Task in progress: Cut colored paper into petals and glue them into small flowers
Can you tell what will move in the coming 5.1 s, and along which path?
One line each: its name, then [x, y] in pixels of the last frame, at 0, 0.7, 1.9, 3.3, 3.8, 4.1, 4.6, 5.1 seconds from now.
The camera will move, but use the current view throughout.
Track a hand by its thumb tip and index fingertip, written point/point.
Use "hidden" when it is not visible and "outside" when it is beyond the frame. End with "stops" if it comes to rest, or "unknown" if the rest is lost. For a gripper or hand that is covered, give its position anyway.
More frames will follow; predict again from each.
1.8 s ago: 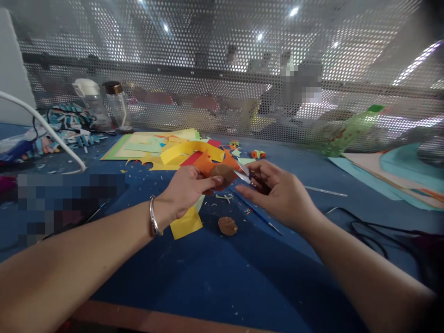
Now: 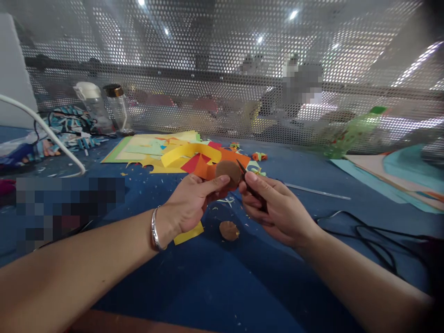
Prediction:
right hand: [246, 171]/[243, 193] [247, 170]/[247, 194] [249, 171]/[251, 197] [248, 175]/[256, 199] stops

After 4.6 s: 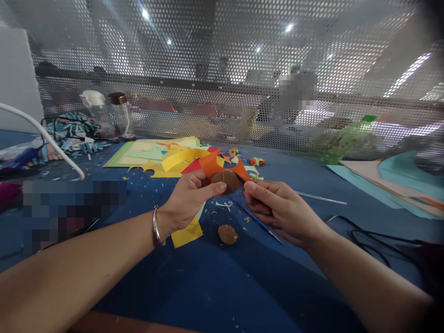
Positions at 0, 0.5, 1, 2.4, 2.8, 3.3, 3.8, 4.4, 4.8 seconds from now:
brown cardboard disc: [226, 182] [226, 183] [226, 184] [229, 192] [223, 183] [225, 187] stops
orange paper piece: [223, 166] [222, 167] [221, 168] [225, 172] [228, 166] [234, 169] stops
left hand: [232, 184]/[234, 179] [233, 185]/[234, 179] [233, 186]/[232, 180] [237, 198]/[233, 187] [232, 185]/[223, 182] [233, 190]/[228, 185] [234, 191]/[229, 185] [233, 192]/[227, 185] [233, 193]/[226, 188]
right hand: [243, 182]/[254, 204] [244, 180]/[253, 204] [242, 182]/[253, 205] [234, 191]/[237, 196] [236, 188]/[237, 196] [242, 183]/[241, 203] [242, 185]/[244, 206] [242, 185]/[246, 209] [242, 186]/[247, 210]

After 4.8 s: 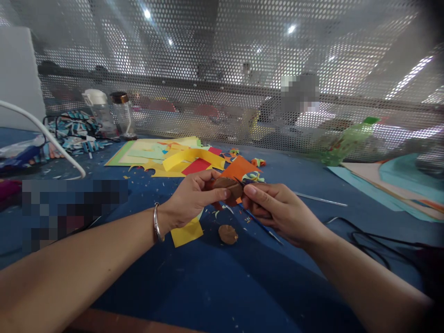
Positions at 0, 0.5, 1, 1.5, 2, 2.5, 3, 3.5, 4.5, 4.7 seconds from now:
brown cardboard disc: [228, 189] [228, 189] [227, 189] [226, 191] [226, 193] [225, 196] [223, 197] [222, 198] [227, 193] [227, 194]
orange paper piece: [239, 170] [242, 173] [244, 175] [245, 183] [243, 190] [245, 191] [244, 190] [244, 183] [237, 202] [236, 203]
dark-handled scissors: [246, 189] [246, 189] [246, 190] [245, 194] [245, 198] [247, 201] [245, 205] [243, 197] [243, 191] [244, 192]
left hand: [234, 193]/[228, 187] [234, 194]/[232, 191] [236, 195]/[234, 191] [233, 199]/[231, 192] [230, 204]/[233, 196] [228, 207]/[232, 203] [226, 208]/[229, 203] [226, 208]/[224, 190] [235, 198]/[233, 196] [235, 200]/[232, 197]
right hand: [244, 186]/[248, 210] [243, 188]/[250, 210] [242, 189]/[251, 212] [241, 190]/[251, 212] [238, 195]/[250, 212] [235, 196]/[242, 212] [233, 197]/[248, 218] [232, 194]/[240, 207] [237, 190]/[241, 204] [238, 192]/[246, 208]

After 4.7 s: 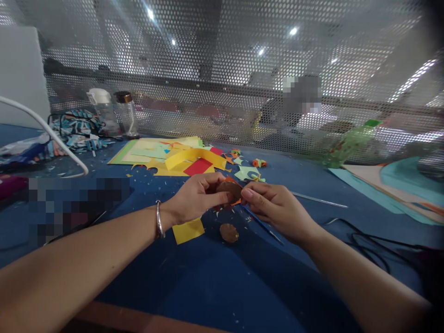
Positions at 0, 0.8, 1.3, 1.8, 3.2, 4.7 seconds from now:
brown cardboard disc: [230, 192] [229, 192] [227, 192] [226, 194] [221, 199] [222, 195]
dark-handled scissors: [246, 191] [247, 192] [247, 192] [246, 194] [251, 202] [260, 235]
light green paper piece: [201, 214] [201, 214] [201, 214] [201, 214] [201, 214] [201, 204]
left hand: [237, 198]/[234, 195] [237, 199]/[234, 198] [234, 200]/[227, 201] [230, 202]/[226, 203] [226, 206]/[227, 197] [199, 198]/[204, 191]
right hand: [241, 190]/[248, 206] [241, 192]/[254, 211] [242, 193]/[258, 211] [240, 194]/[259, 212] [235, 199]/[253, 210] [240, 214]/[255, 223]

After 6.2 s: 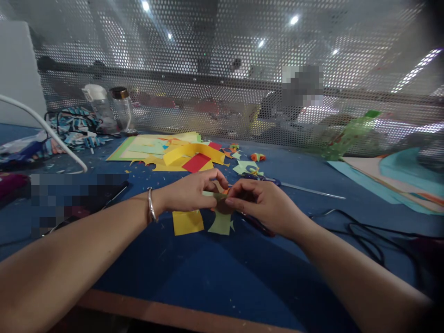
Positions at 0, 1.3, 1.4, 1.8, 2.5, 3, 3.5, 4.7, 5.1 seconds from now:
brown cardboard disc: [224, 204] [225, 204] [224, 202] [222, 197] [221, 198] [221, 194] [220, 192] [220, 183] [221, 179]
dark-handled scissors: [255, 223] [255, 223] [255, 223] [255, 223] [255, 223] [255, 223] [255, 223] [242, 204] [242, 197]
light green paper piece: [220, 216] [224, 220] [223, 218] [222, 216] [223, 218] [222, 213] [221, 210] [226, 195] [225, 190]
left hand: [216, 205]/[228, 192] [222, 210]/[229, 189] [221, 207]/[228, 187] [228, 209]/[226, 192] [231, 209]/[224, 197] [231, 200]/[220, 192] [229, 196]/[219, 190] [229, 185]/[215, 181] [229, 179]/[214, 175]
right hand: [226, 200]/[230, 203] [222, 202]/[230, 198] [223, 201]/[229, 194] [224, 199]/[227, 196] [224, 200]/[227, 199] [226, 204]/[223, 189] [231, 202]/[228, 191] [239, 199]/[243, 204] [233, 185]/[233, 191]

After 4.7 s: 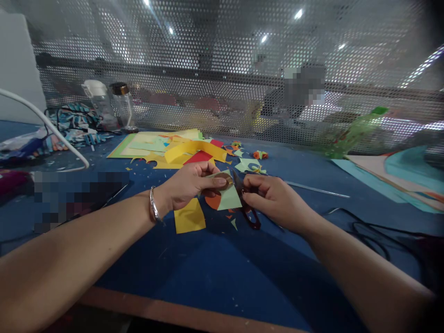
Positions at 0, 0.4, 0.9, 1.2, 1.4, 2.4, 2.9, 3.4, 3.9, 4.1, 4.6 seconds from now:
dark-handled scissors: [246, 203] [246, 195] [247, 183] [246, 182] [245, 182] [245, 183] [244, 182] stops
light green paper piece: [228, 193] [228, 188] [230, 190] [232, 192] [232, 192] [232, 196] [234, 197] [232, 198] [224, 199] stops
right hand: [242, 197]/[246, 202] [236, 183]/[236, 189] [243, 168]/[247, 189] [241, 172]/[252, 191] [241, 172]/[252, 192] [240, 174]/[250, 191] [239, 174]/[249, 191] [240, 175]/[247, 191] [240, 176]/[249, 192] [241, 176]/[249, 192] [238, 179]/[243, 192]

